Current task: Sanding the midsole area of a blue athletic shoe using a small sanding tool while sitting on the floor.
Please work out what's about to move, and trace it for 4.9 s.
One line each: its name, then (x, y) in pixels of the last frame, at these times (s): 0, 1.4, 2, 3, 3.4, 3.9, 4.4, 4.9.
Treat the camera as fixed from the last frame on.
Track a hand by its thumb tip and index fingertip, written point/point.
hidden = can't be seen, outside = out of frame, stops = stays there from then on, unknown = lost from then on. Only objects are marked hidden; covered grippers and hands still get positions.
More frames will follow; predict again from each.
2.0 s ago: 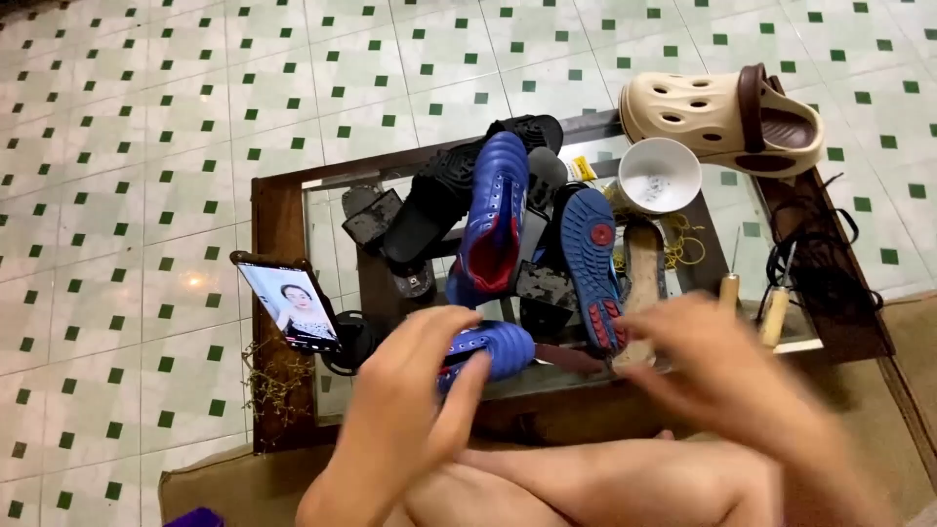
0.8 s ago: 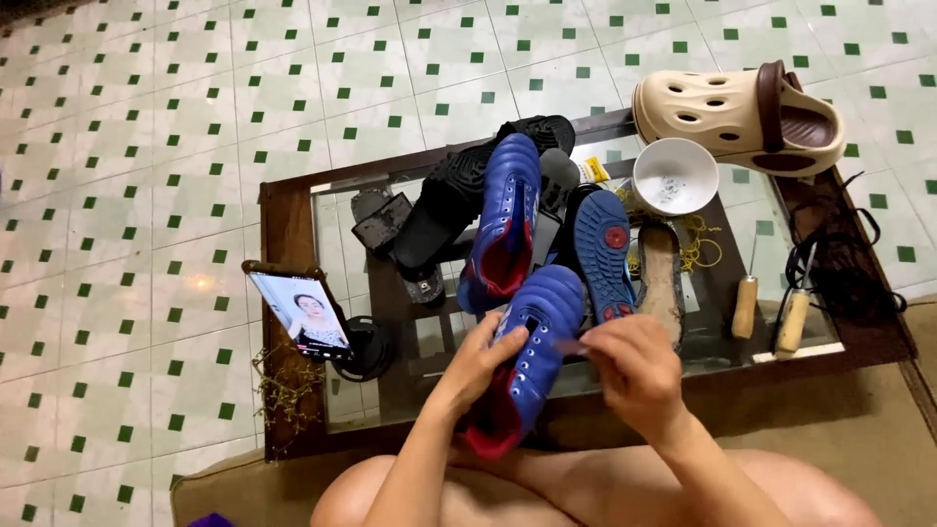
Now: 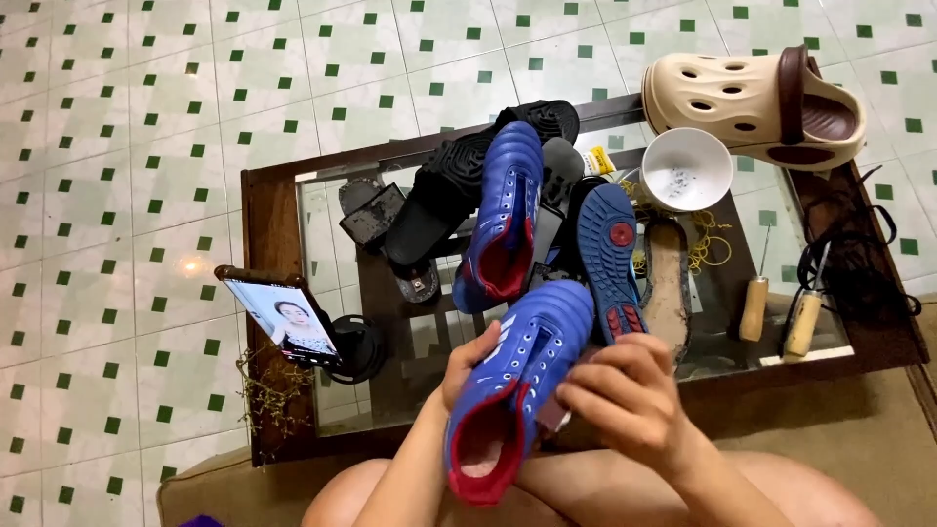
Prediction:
blue athletic shoe with red lining: (518, 384) (534, 390) (537, 381) (544, 374) (547, 369) stops
small reddish-brown sandpaper piece: (559, 405) (564, 359) (587, 333) (593, 328) (570, 355) (584, 322) (581, 339) (590, 317)
left hand: (496, 323)/(532, 338) (530, 364)/(548, 346) (548, 397)/(551, 326) (575, 396)/(552, 298) (579, 391)/(549, 295) (560, 386)/(532, 299) (563, 382)/(537, 296) (562, 388)/(540, 300)
right hand: (564, 392)/(558, 387) (590, 348)/(566, 348) (607, 326)/(589, 328) (615, 321)/(596, 317) (589, 345)/(576, 342) (586, 308)/(592, 305) (593, 321)/(590, 318) (591, 300)/(596, 301)

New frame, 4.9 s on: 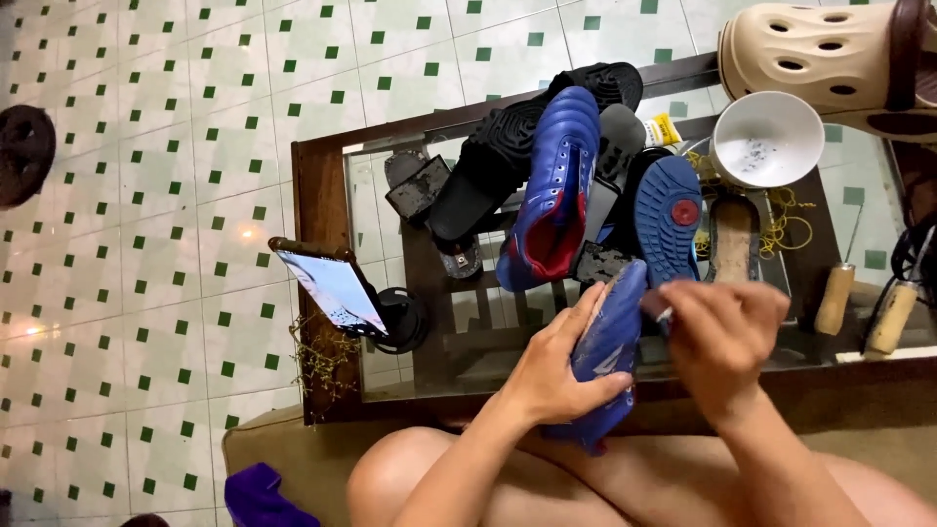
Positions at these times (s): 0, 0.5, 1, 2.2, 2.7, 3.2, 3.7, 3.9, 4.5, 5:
blue athletic shoe with red lining: (606, 356) (610, 362) (613, 368) (612, 373) (605, 382) (578, 363) (569, 360) (559, 359) (571, 356) (569, 356)
small reddish-brown sandpaper piece: (656, 306) (673, 307) (662, 305) (698, 314) (671, 303) (668, 309) (668, 306) (636, 359) (664, 313) (621, 385)
left hand: (621, 382)/(600, 285) (622, 386)/(607, 288) (622, 396)/(618, 298) (619, 403)/(624, 301) (610, 408)/(625, 335) (551, 314)/(577, 303) (553, 306)/(587, 287) (545, 308)/(573, 294) (554, 306)/(597, 303) (556, 307)/(590, 303)
right hand: (659, 287)/(665, 289) (682, 298)/(682, 292) (678, 295)/(670, 289) (720, 311)/(706, 292) (692, 310)/(682, 289) (696, 307)/(677, 304) (694, 293)/(680, 297) (633, 353)/(629, 356) (676, 303)/(675, 300) (626, 361)/(620, 373)

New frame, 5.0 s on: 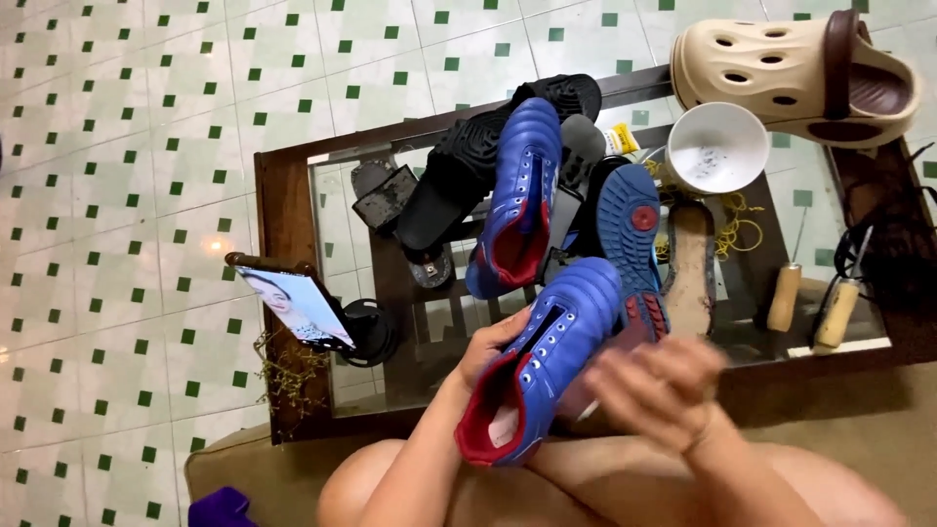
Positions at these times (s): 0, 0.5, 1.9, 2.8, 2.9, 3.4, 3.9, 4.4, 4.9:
blue athletic shoe with red lining: (540, 360) (541, 366) (562, 358) (568, 363) (568, 366) (568, 362) stops
small reddish-brown sandpaper piece: (589, 386) (572, 386) (607, 311) (583, 338) (606, 309) (608, 317) (585, 329) (612, 301) (605, 322)
left hand: (526, 313)/(560, 307) (529, 311)/(553, 295) (573, 361)/(558, 295) (597, 381)/(568, 310) (590, 382)/(565, 310) (578, 376)/(559, 308) (582, 376)/(558, 307) stops
right hand: (593, 362)/(587, 374) (570, 378)/(569, 384) (627, 306)/(614, 304) (601, 327)/(586, 327) (616, 295)/(610, 301) (612, 301)/(621, 302) (595, 323)/(588, 313) (628, 289)/(621, 291) (605, 307)/(618, 301)

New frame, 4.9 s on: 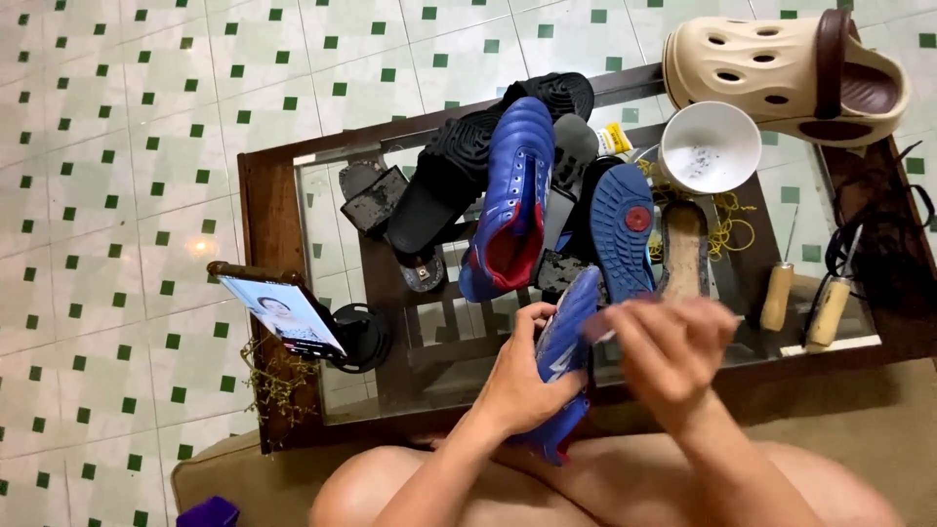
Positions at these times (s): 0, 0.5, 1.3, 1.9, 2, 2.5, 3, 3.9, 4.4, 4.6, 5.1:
blue athletic shoe with red lining: (561, 362) (563, 359) (566, 358) (566, 358) (564, 359) (563, 364) (562, 369) (551, 367) (529, 360) (521, 353) (526, 363)
small reddish-brown sandpaper piece: (599, 325) (590, 319) (621, 297) (598, 318) (616, 298) (623, 308) (603, 316) (617, 290) (616, 283) (597, 323) (596, 359)
left hand: (581, 376)/(553, 308) (574, 377)/(552, 309) (574, 378)/(552, 309) (575, 383)/(553, 312) (571, 380)/(552, 311) (571, 383)/(553, 309) (568, 386)/(559, 312) (559, 357)/(562, 311) (513, 302)/(547, 317) (498, 298)/(540, 308) (515, 303)/(549, 323)
right hand: (599, 310)/(612, 304) (601, 302)/(601, 296) (623, 285)/(626, 277) (610, 312)/(603, 305) (612, 286)/(621, 280) (637, 296)/(631, 291) (602, 306)/(607, 303) (639, 289)/(621, 285) (628, 286)/(612, 282) (611, 316)/(597, 314) (604, 346)/(595, 345)

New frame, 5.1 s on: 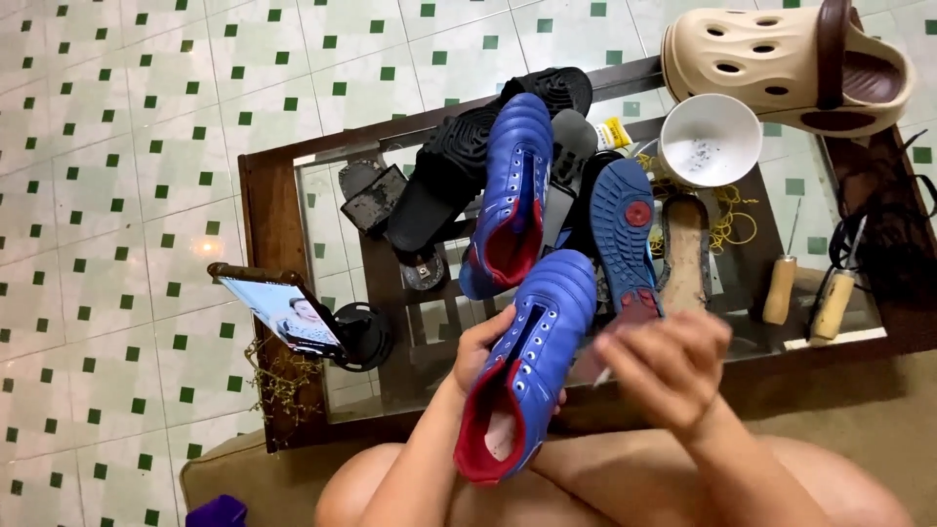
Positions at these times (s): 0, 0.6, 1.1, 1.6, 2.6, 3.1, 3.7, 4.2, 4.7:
blue athletic shoe with red lining: (527, 365) (533, 379) (543, 380) (532, 355) (554, 330) (558, 340) (542, 370) (548, 387) (553, 381)
small reddish-brown sandpaper piece: (597, 360) (605, 331) (622, 306) (602, 393) (604, 348) (584, 389) (599, 355) (599, 352) (587, 394)
left hand: (515, 305)/(550, 325) (525, 323)/(550, 338) (532, 329)/(551, 336) (502, 302)/(538, 304) (510, 352)/(543, 319) (515, 336)/(541, 332) (517, 349)/(531, 353) (527, 368)/(537, 359) (521, 358)/(532, 358)
right hand: (605, 347)/(596, 346) (582, 325)/(601, 316) (627, 294)/(631, 291) (589, 384)/(596, 385) (612, 335)/(607, 331) (580, 382)/(580, 372) (577, 357)/(596, 342) (595, 356)/(593, 347) (565, 408)/(571, 394)

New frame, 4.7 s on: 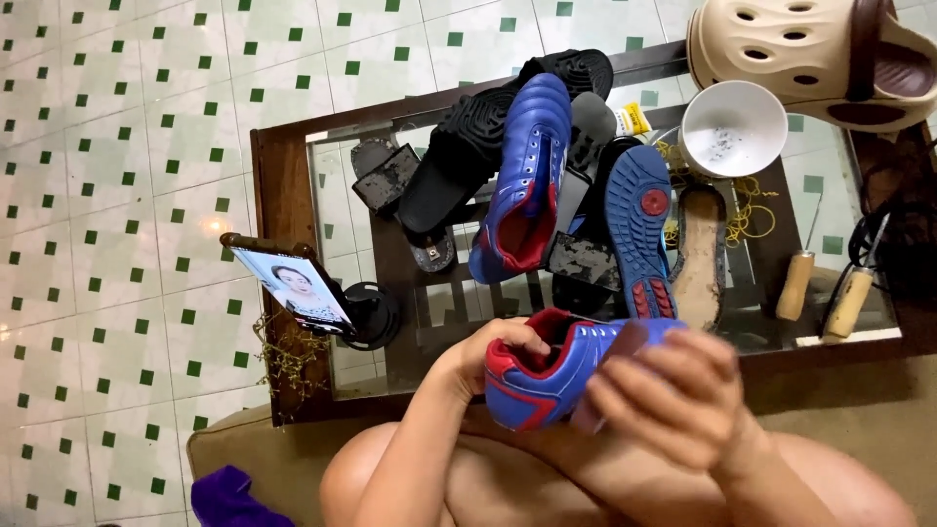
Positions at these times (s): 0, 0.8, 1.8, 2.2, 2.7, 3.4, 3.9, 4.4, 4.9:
blue athletic shoe with red lining: (564, 367) (568, 365) (568, 287) (563, 291) (541, 280) (548, 276) (534, 272) (545, 265) (573, 282)
small reddish-brown sandpaper piece: (603, 381) (615, 375) (686, 325) (593, 356) (605, 319) (598, 334) (605, 305) (605, 334) (632, 329)
left hand: (533, 342)/(544, 343) (539, 342)/(556, 342) (559, 329)/(548, 263) (552, 322)/(537, 269) (537, 314)/(512, 264) (531, 320)/(514, 262) (529, 303)/(507, 258) (529, 309)/(520, 259) (534, 323)/(541, 252)
right hand: (580, 394)/(586, 380) (604, 366)/(609, 360) (693, 330)/(680, 311) (616, 338)/(602, 334) (620, 311)/(614, 306) (618, 326)/(603, 316) (637, 311)/(616, 291) (608, 316)/(610, 316) (643, 325)/(627, 327)

